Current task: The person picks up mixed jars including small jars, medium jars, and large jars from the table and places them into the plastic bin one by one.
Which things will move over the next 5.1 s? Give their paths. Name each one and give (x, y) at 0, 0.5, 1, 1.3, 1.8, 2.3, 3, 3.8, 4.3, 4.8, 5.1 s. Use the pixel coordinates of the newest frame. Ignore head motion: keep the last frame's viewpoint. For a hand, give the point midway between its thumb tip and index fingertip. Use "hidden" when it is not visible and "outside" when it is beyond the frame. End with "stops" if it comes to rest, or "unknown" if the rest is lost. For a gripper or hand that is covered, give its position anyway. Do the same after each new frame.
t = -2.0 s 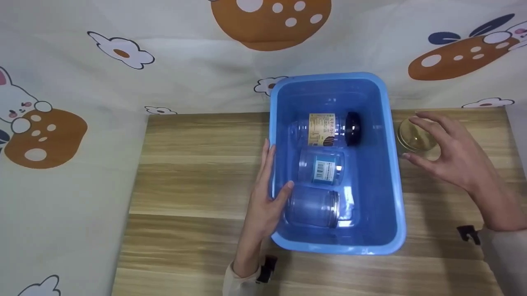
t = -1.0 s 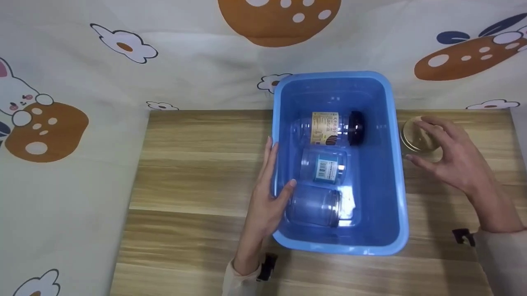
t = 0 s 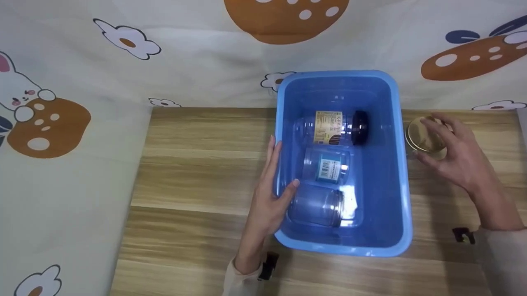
clear jar with gold lid: (426, 134) (426, 134) (426, 134) (426, 134) (426, 134) (427, 134) (429, 136) (435, 135) (438, 134) (442, 134) (447, 132)
right hand: (417, 141) (419, 138) (420, 136) (423, 136) (425, 135) (422, 137) (421, 139) (428, 139) (434, 137) (437, 138) (441, 135)

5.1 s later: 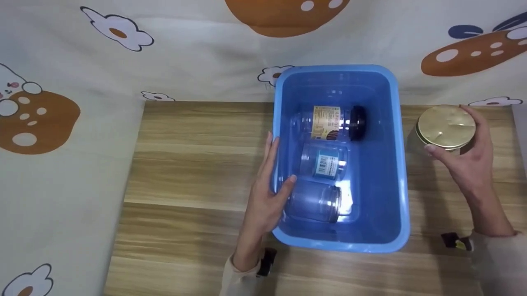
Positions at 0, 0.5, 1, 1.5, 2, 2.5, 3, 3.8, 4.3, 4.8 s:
clear jar with gold lid: (445, 128) (444, 129) (446, 130) (440, 132) (436, 133) (434, 133) (430, 134) (424, 134) (420, 132) (409, 132)
right hand: (439, 132) (439, 130) (437, 131) (431, 134) (428, 132) (427, 133) (422, 136) (418, 138) (414, 135) (403, 135)

